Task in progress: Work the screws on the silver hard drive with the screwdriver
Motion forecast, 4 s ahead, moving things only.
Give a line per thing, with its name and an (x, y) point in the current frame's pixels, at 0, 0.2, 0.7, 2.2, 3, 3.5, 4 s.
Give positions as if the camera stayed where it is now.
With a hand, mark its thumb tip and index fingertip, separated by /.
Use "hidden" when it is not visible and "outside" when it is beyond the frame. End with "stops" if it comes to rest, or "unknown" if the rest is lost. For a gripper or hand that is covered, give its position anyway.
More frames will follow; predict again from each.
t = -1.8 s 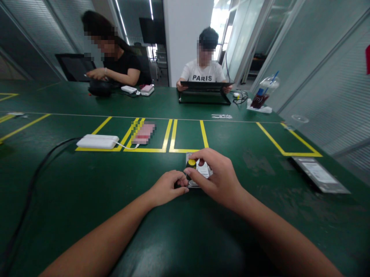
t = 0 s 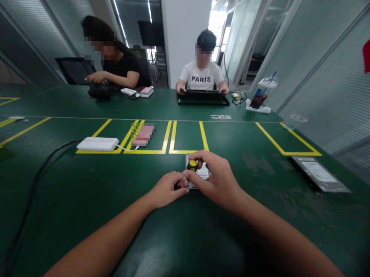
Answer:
black and yellow screwdriver: (191, 168) (190, 169) (190, 168) (208, 161) (255, 172) (263, 164) (266, 161)
left hand: (187, 189)/(185, 188) (187, 190)/(185, 189) (187, 189)/(185, 188) (188, 191)/(186, 188) (188, 192)/(187, 183) stops
right hand: (186, 173)/(189, 162) (186, 173)/(187, 162) (188, 173)/(186, 161) (210, 169)/(204, 161) (259, 182)/(251, 172) (268, 174)/(262, 167) (269, 169)/(265, 163)

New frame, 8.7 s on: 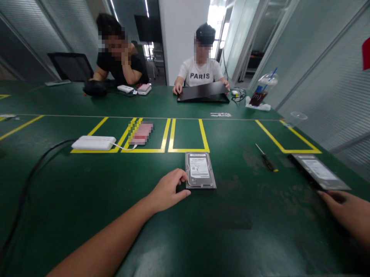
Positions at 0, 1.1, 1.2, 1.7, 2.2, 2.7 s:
right hand: (318, 191)/(323, 197) (324, 190)/(325, 196) (324, 190)/(325, 197) (324, 192)/(325, 197) (336, 171)/(325, 176) (222, 174)/(223, 180)

